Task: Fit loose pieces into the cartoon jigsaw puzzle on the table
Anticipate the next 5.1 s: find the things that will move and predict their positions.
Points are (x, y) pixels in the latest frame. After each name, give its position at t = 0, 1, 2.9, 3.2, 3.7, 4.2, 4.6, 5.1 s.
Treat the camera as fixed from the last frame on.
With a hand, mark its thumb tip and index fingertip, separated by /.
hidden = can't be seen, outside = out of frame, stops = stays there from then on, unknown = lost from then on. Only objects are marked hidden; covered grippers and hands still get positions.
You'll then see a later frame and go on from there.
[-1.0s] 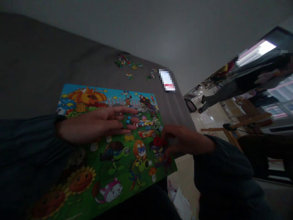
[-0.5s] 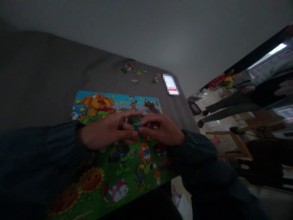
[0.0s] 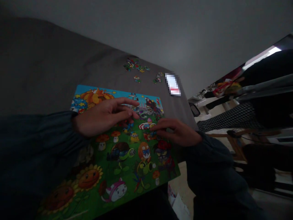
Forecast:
blue and green jigsaw piece: (153, 132) (132, 127) (128, 127) stops
grey-purple jigsaw piece: (160, 75) (160, 75) (160, 75) (160, 75) (159, 74) (137, 102) (148, 98) (146, 106)
dark striped jigsaw piece: (157, 80) (157, 80) (157, 80) (157, 80) (156, 77) (129, 105) (127, 104) (122, 101)
left hand: (136, 112)/(140, 106) (119, 107)/(126, 106) (117, 107)/(125, 109) (117, 107)/(125, 109) (117, 107)/(126, 109) (133, 112)/(128, 115) (130, 107)/(123, 113) (125, 105)/(119, 108)
right hand: (158, 134)/(151, 131) (138, 128)/(133, 128) (157, 72)/(159, 70) (158, 69)/(159, 66) (157, 78)/(159, 73) (129, 110)/(132, 105) (150, 98)/(146, 101) (150, 108)/(145, 106)

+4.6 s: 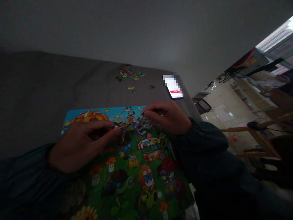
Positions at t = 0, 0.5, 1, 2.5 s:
grey-purple jigsaw piece: (142, 115) (142, 121) (139, 122) hidden
dark striped jigsaw piece: (119, 125) (115, 121) (115, 123) (123, 130)
left hand: (122, 131)/(117, 136) (117, 127)/(113, 129) (118, 128)/(114, 129) (125, 137)/(121, 143)
right hand: (144, 115)/(141, 118) (147, 123)/(142, 121) (147, 121)/(133, 118) (129, 135)/(123, 126)

